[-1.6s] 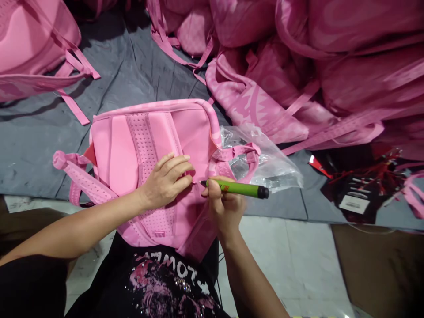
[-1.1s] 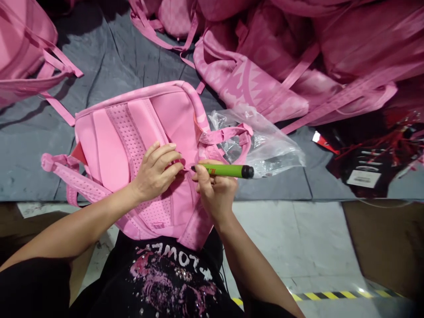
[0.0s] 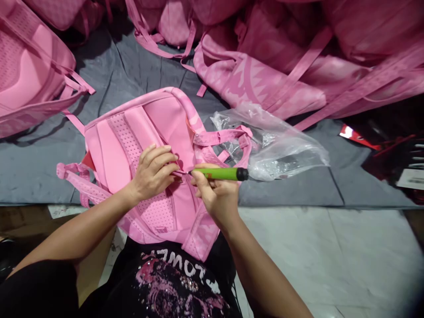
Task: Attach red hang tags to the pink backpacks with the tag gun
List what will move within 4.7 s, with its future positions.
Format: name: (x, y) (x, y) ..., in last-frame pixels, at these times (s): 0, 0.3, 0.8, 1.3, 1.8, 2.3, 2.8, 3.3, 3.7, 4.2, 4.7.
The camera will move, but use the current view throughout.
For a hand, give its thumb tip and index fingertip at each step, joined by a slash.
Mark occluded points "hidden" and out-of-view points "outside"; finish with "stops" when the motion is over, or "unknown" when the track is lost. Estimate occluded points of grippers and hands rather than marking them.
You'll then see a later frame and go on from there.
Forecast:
pink backpack: (151, 168) (151, 171) (151, 171) (138, 248) (197, 280) (197, 242) (195, 223) (196, 216) (196, 215) (207, 213) (209, 207)
green pen-shaped tool: (219, 174) (220, 172) (219, 177) (244, 313) (275, 311) (216, 254) (225, 173) (220, 168) (221, 166) stops
left hand: (178, 174)/(178, 169) (178, 176)/(178, 170) (182, 174)/(179, 166) (190, 273)/(142, 240) (177, 240)/(185, 230) (189, 172)/(213, 131) (190, 171)/(204, 126) (188, 166)/(196, 124) (188, 163)/(194, 121) (182, 164)/(181, 116) (170, 163)/(180, 118)
right hand: (197, 172)/(197, 169) (195, 172)/(193, 175) (197, 182)/(196, 179) (204, 259)/(197, 262) (239, 248)/(242, 244) (207, 227)/(198, 228) (210, 172)/(224, 141) (210, 172)/(223, 142) (206, 168)/(220, 140) (211, 168)/(221, 140) (211, 159)/(222, 139)

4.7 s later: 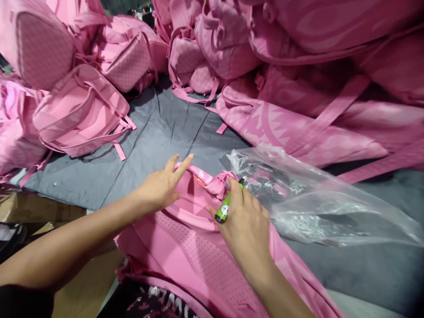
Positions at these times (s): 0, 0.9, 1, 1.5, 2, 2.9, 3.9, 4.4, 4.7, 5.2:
pink backpack: (205, 252) (200, 250) (201, 249) (199, 245) (199, 241) (197, 245) (197, 246) (191, 243) (199, 246) (196, 261)
green pen-shaped tool: (226, 205) (194, 182) (195, 181) (223, 220) (206, 249) (222, 265) (279, 230) (300, 218) (297, 219) (292, 221)
left hand: (176, 193)/(189, 155) (165, 188)/(188, 157) (168, 186)/(191, 158) (167, 186)/(173, 152) (167, 187)/(173, 152) (207, 203)/(252, 190) (199, 196)/(218, 160) (195, 193)/(210, 168) (196, 194)/(210, 171) (192, 199)/(212, 173)
right hand: (217, 198)/(230, 179) (199, 187)/(197, 163) (196, 186)/(201, 162) (205, 203)/(213, 189) (206, 236)/(197, 229) (218, 236)/(212, 236) unknown

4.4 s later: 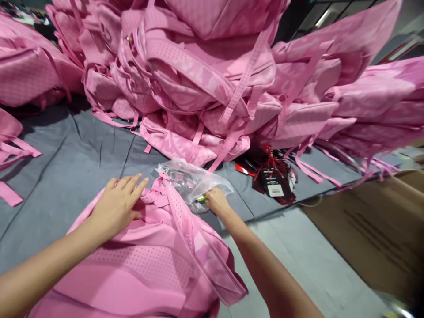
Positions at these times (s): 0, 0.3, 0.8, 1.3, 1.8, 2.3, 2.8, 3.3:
pink backpack: (142, 256) (150, 254) (150, 269) (138, 283) (123, 305) (120, 296) (129, 285) (125, 284)
green pen-shaped tool: (201, 200) (200, 201) (199, 203) (223, 198) (182, 232) (150, 218) (135, 227) (125, 235)
small black card: hidden hidden hidden (203, 194) (149, 235) (128, 217) hidden hidden
left hand: (138, 208)/(146, 183) (138, 209)/(146, 185) (136, 215)/(148, 186) (135, 207)/(142, 189) (149, 232)/(152, 234) (97, 245)/(84, 218) (98, 244)/(79, 218) (93, 242)/(82, 218)

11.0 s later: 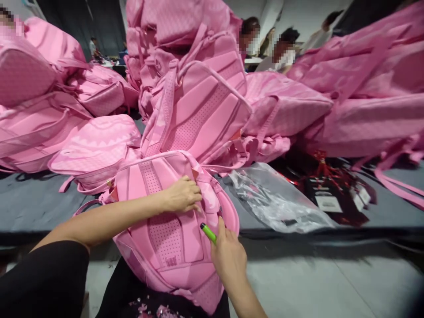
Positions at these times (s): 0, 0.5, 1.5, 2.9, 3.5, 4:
green pen-shaped tool: (209, 233) (216, 234) (221, 217) (200, 187) (197, 187) (201, 187)
pink backpack: (172, 225) (171, 221) (163, 208) (157, 202) stops
left hand: (202, 208)/(193, 200) (182, 192)/(178, 183) (183, 198)/(182, 198) (177, 198)/(179, 202) stops
right hand: (217, 235)/(218, 217) (216, 234)/(219, 220) (201, 205)/(208, 205) (185, 192)/(195, 198) (184, 193)/(193, 199) (186, 190)/(195, 196)

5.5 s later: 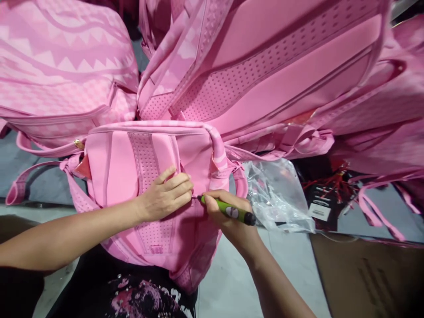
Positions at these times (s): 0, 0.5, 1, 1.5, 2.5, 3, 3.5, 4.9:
green pen-shaped tool: (229, 209) (236, 265) outside (229, 302) (224, 229) (228, 231) (217, 222) (218, 221)
pink backpack: (154, 199) (150, 227) (198, 310) (201, 280) (200, 246) (199, 241) (195, 236) (197, 235)
left hand: (187, 195)/(189, 196) (183, 194)/(180, 192) (203, 262)/(201, 247) (193, 201)/(226, 166) (199, 188)/(220, 165) (199, 187)/(218, 163) (198, 182)/(216, 162) (199, 177)/(215, 161)
right hand: (208, 199)/(206, 207) (215, 245)/(220, 222) (214, 272)/(221, 259) (207, 259)/(216, 256) (209, 221)/(205, 216) (211, 220)/(211, 213) (211, 219)/(205, 207) (211, 218)/(205, 207)

